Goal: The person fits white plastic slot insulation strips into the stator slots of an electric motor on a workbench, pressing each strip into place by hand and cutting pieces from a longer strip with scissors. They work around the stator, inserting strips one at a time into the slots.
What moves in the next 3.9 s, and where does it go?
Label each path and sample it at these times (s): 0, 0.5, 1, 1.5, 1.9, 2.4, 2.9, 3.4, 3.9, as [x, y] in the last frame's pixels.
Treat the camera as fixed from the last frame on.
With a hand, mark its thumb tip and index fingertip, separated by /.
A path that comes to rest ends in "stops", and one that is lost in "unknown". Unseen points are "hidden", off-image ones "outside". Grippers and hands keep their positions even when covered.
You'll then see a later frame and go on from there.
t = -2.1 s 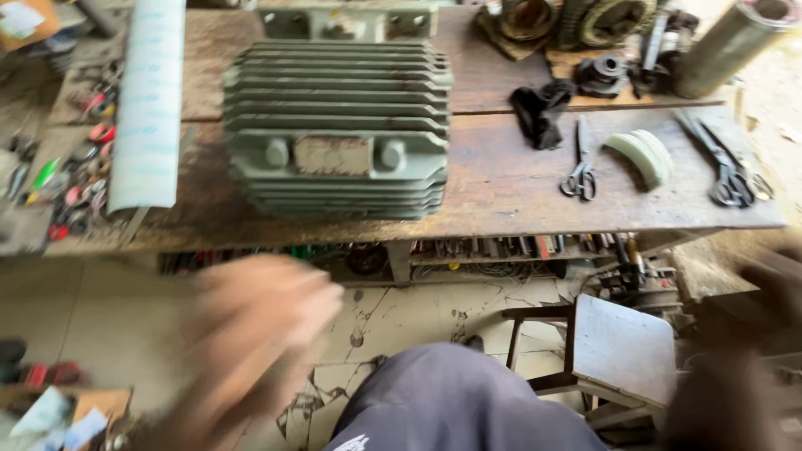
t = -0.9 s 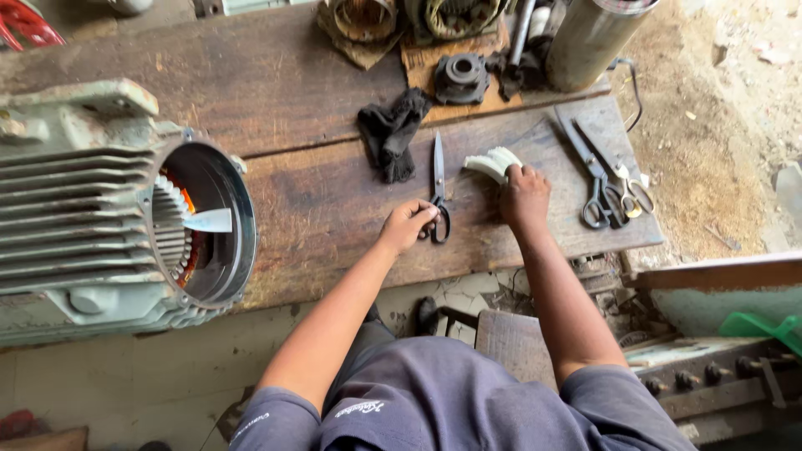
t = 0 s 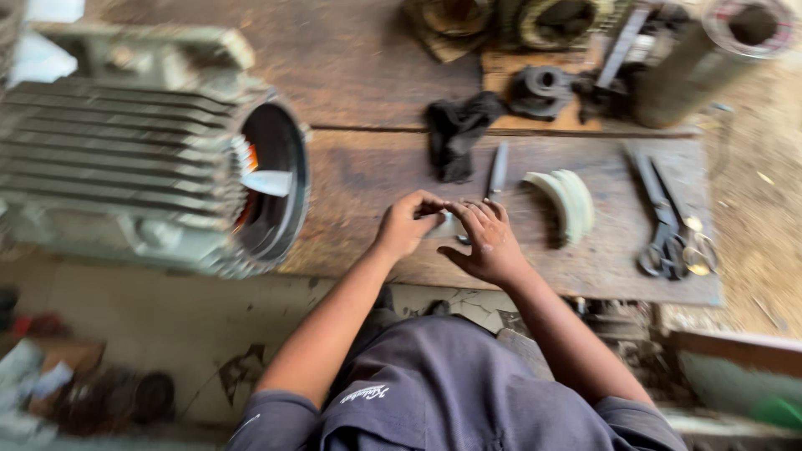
white plastic insulation strip: [266, 183] [266, 183] [266, 183] [266, 183] [251, 186] [236, 180] [228, 182] [231, 182] [234, 182]
curved white plastic insulation strip: [445, 222] [404, 215] [450, 215] hidden hidden hidden hidden hidden hidden
left hand: [444, 214]/[443, 205] [387, 210]/[388, 209] [415, 223]/[415, 218] [410, 247]/[410, 239] [346, 271]/[345, 264] [327, 246]/[320, 244] [309, 247]/[290, 238] [307, 244]/[291, 237] [310, 236]/[300, 234]
right hand: [450, 242]/[456, 204] [414, 232]/[405, 200] [458, 228]/[464, 206] [494, 193]/[509, 174] [277, 202]/[275, 179] [262, 191]/[259, 185] [247, 190]/[244, 181] [242, 189]/[236, 178] [255, 180]/[245, 172]

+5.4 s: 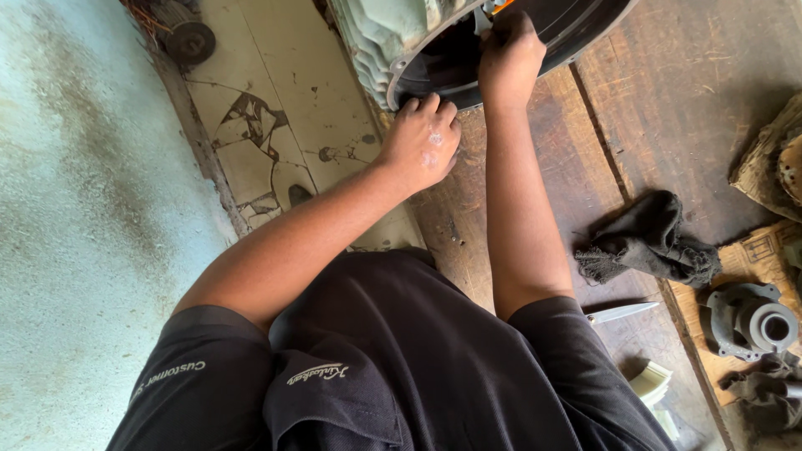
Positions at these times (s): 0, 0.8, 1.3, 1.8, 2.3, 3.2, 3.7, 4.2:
left hand: [449, 157]/[439, 135] [445, 151]/[435, 140] [446, 146]/[442, 135] [443, 146]/[440, 131] [417, 216]/[421, 193] outside outside/[460, 9] [463, 74]/[473, 85]
right hand: [491, 21]/[498, 18] [483, 8]/[496, 19] [492, 8]/[502, 11] [499, 6]/[505, 5] [516, 32]/[529, 12] [492, 203]/[499, 205] outside outside

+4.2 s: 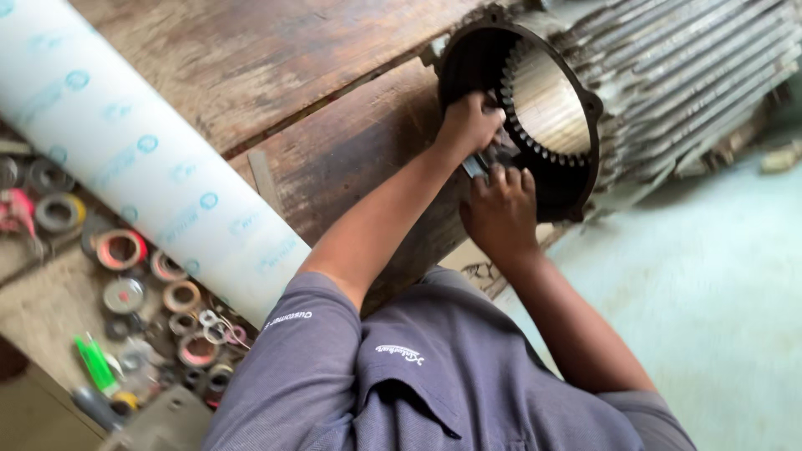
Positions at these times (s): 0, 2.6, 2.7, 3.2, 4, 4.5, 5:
left hand: [506, 107]/[494, 100] [506, 109]/[505, 124] [504, 106]/[504, 122] [507, 101]/[508, 122] [611, 223]/[610, 220] [736, 191]/[740, 164] [659, 121]/[633, 72]
right hand: [463, 204]/[479, 187] [456, 190]/[477, 183] [454, 190]/[475, 182] [455, 190]/[475, 178] [546, 249]/[562, 234] [693, 185]/[706, 167] [589, 74]/[587, 64]

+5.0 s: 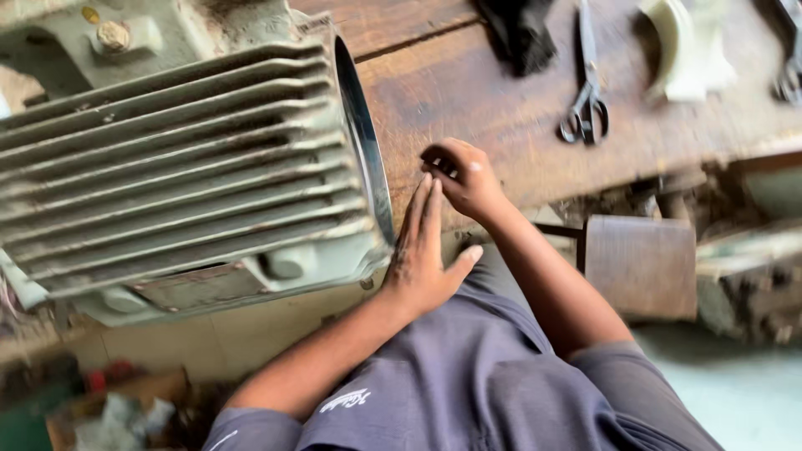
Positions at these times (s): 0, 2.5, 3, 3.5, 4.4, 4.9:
left hand: [476, 249]/[431, 181] [466, 241]/[413, 214] [384, 203]/[356, 198] [380, 176]/[317, 166] [429, 210]/[396, 197] [287, 373]/[296, 366]

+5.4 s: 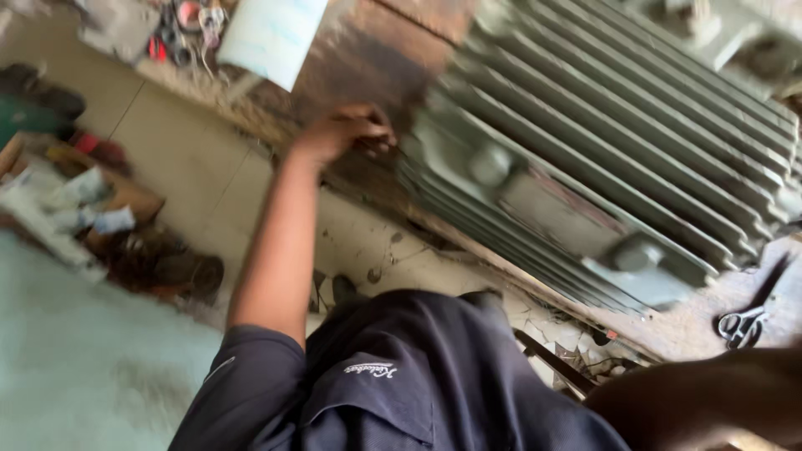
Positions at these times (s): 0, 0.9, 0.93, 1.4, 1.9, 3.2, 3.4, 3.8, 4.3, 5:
left hand: [376, 126]/[384, 133] [519, 191]/[513, 205] [523, 192]/[514, 209] [529, 196]/[512, 211] [533, 192]/[514, 204] [549, 176]/[546, 201] [553, 177]/[551, 195] [517, 144]/[505, 171] [506, 402]/[518, 383] [570, 365]/[569, 332]
right hand: [733, 326]/[766, 324] [353, 165]/[363, 157] [352, 164]/[362, 157] [352, 146]/[362, 142] [357, 146]/[368, 142] [342, 168]/[351, 163] [345, 175]/[353, 172] [364, 178]/[372, 168] [480, 388]/[501, 376] [600, 258]/[603, 252]

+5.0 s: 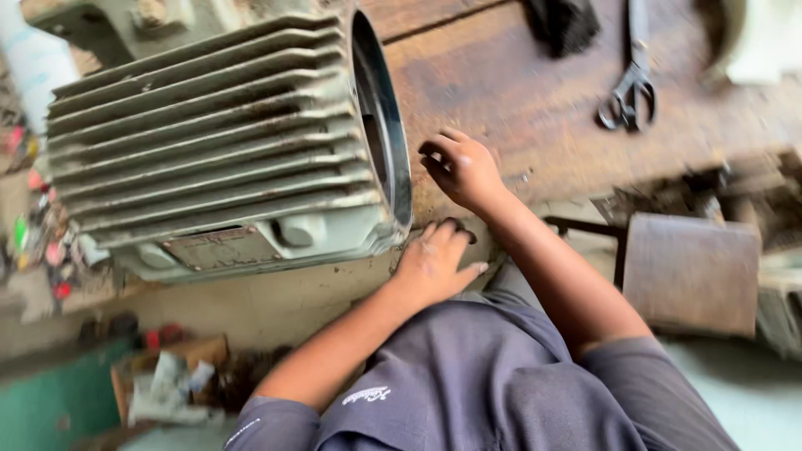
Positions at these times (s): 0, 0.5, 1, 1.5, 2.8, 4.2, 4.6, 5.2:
left hand: [481, 268]/[465, 239] [434, 223]/[388, 199] [411, 220]/[381, 209] [419, 218]/[386, 201] [415, 217]/[385, 202] [416, 213]/[385, 198] [413, 213]/[387, 203] [574, 167]/[556, 143]
right hand: [429, 163]/[427, 155] [326, 144]/[328, 135] [314, 136]/[318, 129] [304, 125]/[318, 145] [322, 147]/[315, 127] unknown

